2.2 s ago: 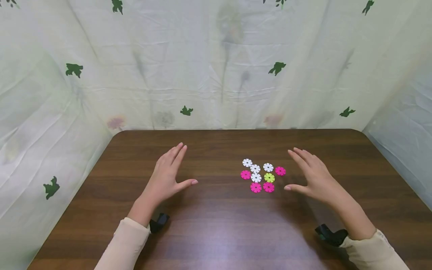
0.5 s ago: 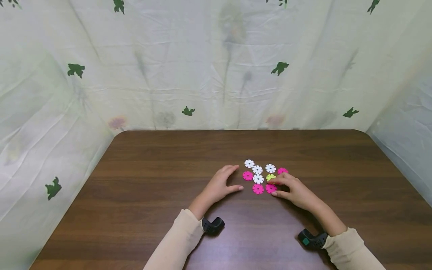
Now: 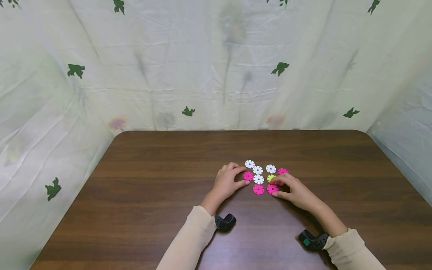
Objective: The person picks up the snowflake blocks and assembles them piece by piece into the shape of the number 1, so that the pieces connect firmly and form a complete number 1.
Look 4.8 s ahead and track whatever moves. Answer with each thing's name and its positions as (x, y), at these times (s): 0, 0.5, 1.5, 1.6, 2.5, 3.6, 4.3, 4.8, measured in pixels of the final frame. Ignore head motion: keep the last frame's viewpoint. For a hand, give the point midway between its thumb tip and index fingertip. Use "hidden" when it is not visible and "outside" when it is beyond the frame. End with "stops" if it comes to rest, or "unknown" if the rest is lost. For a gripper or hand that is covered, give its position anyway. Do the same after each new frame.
pink snowflake block: (248, 176) (248, 177) (242, 165) (242, 164) (247, 168) (246, 170) (243, 167) (239, 170)
pink snowflake block: (273, 189) (274, 188) (268, 168) (266, 165) (257, 163) (253, 166) (253, 164) (248, 167)
left hand: (241, 175) (243, 175) (237, 166) (237, 165) (241, 168) (241, 170) (241, 165) (243, 169)
right hand: (264, 188) (265, 188) (263, 169) (261, 166) (252, 165) (250, 167) (249, 163) (247, 166)

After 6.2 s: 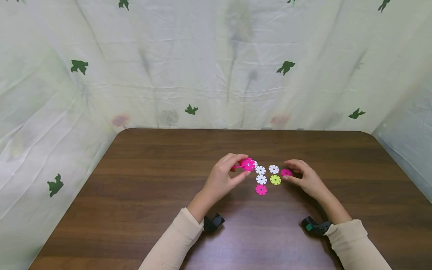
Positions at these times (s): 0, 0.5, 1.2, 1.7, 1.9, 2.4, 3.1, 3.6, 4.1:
pink snowflake block: (286, 173) (287, 174) (283, 166) (273, 160) (268, 160) (262, 163) (259, 167) (257, 165) (253, 168)
right hand: (277, 170) (279, 173) (276, 167) (268, 161) (263, 162) (257, 166) (255, 169) (252, 165) (249, 168)

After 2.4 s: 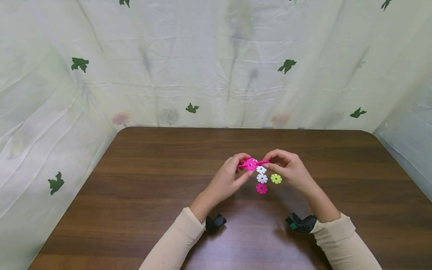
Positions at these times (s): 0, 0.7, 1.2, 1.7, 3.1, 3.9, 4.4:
pink snowflake block: (250, 164) (249, 167) (249, 167) (245, 170) stops
pink snowflake block: (263, 162) (260, 166) (258, 164) (254, 167) stops
right hand: (258, 164) (255, 168) (253, 164) (250, 166) (271, 171) (272, 178) (272, 172)

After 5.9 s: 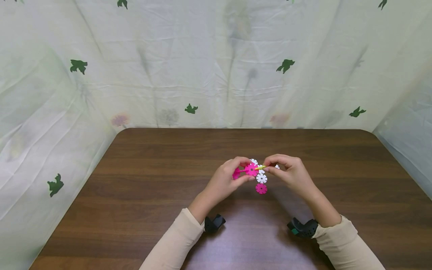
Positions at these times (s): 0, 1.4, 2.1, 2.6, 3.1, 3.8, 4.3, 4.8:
pink snowflake block: (242, 172) (238, 176) (234, 173) stops
pink snowflake block: (252, 170) (245, 173) (241, 170) stops
yellow-green snowflake block: (261, 167) (255, 172) (251, 169) stops
white snowflake block: (277, 167) (277, 167) (277, 167) (277, 167) (273, 169) (274, 164) (270, 161) (263, 166)
right hand: (258, 169) (251, 169) (266, 158) (268, 163) (267, 169) (268, 163) (266, 161) (260, 167)

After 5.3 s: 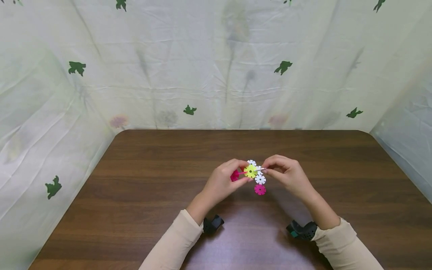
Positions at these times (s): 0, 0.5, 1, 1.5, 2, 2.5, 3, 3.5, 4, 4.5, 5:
pink snowflake block: (241, 173) (240, 173) (238, 173) (236, 177) (233, 174) (229, 171) (229, 171) (229, 171) (229, 172) (230, 173) (232, 175)
yellow-green snowflake block: (251, 172) (250, 171) (249, 172) (244, 174) (239, 172) (236, 168) (235, 169) (235, 169) (235, 169) (237, 171) (239, 173)
white snowflake block: (261, 170) (260, 169) (258, 169) (254, 172) (250, 168) (245, 165) (245, 165) (245, 165) (245, 166) (247, 167) (249, 170)
white snowflake block: (261, 179) (261, 179) (261, 179) (261, 179) (261, 179) (261, 179) (261, 179) (263, 182) (265, 173) (264, 167) (262, 168)
left hand: (243, 173) (243, 173) (243, 172) (245, 173) (241, 171) (238, 167) (238, 167) (238, 167) (238, 167) (239, 169) (241, 171)
right hand: (257, 170) (255, 170) (255, 168) (250, 170) (254, 166) (258, 170) (254, 178) (257, 182) (259, 172) stops

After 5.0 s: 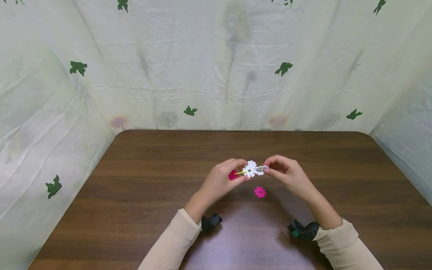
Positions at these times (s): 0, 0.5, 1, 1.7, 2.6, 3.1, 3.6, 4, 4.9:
yellow-green snowflake block: (240, 173) (241, 174) (239, 175) (240, 176) (237, 179) (233, 176) (232, 174) (231, 174) hidden
white snowflake block: (250, 170) (251, 172) (250, 173) (249, 174) (244, 177) (239, 175) (238, 173) (238, 173) hidden
white snowflake block: (263, 169) (260, 171) (259, 171) (258, 172) (253, 176) (249, 174) (246, 172) (247, 172) hidden
pink snowflake block: (260, 192) (260, 192) (260, 192) (260, 192) (260, 192) (260, 192) (260, 192) (260, 192) (264, 174)
right hand: (258, 170) (257, 171) (254, 172) (253, 171) (248, 174) (251, 173) (255, 184) (254, 191) (258, 174)

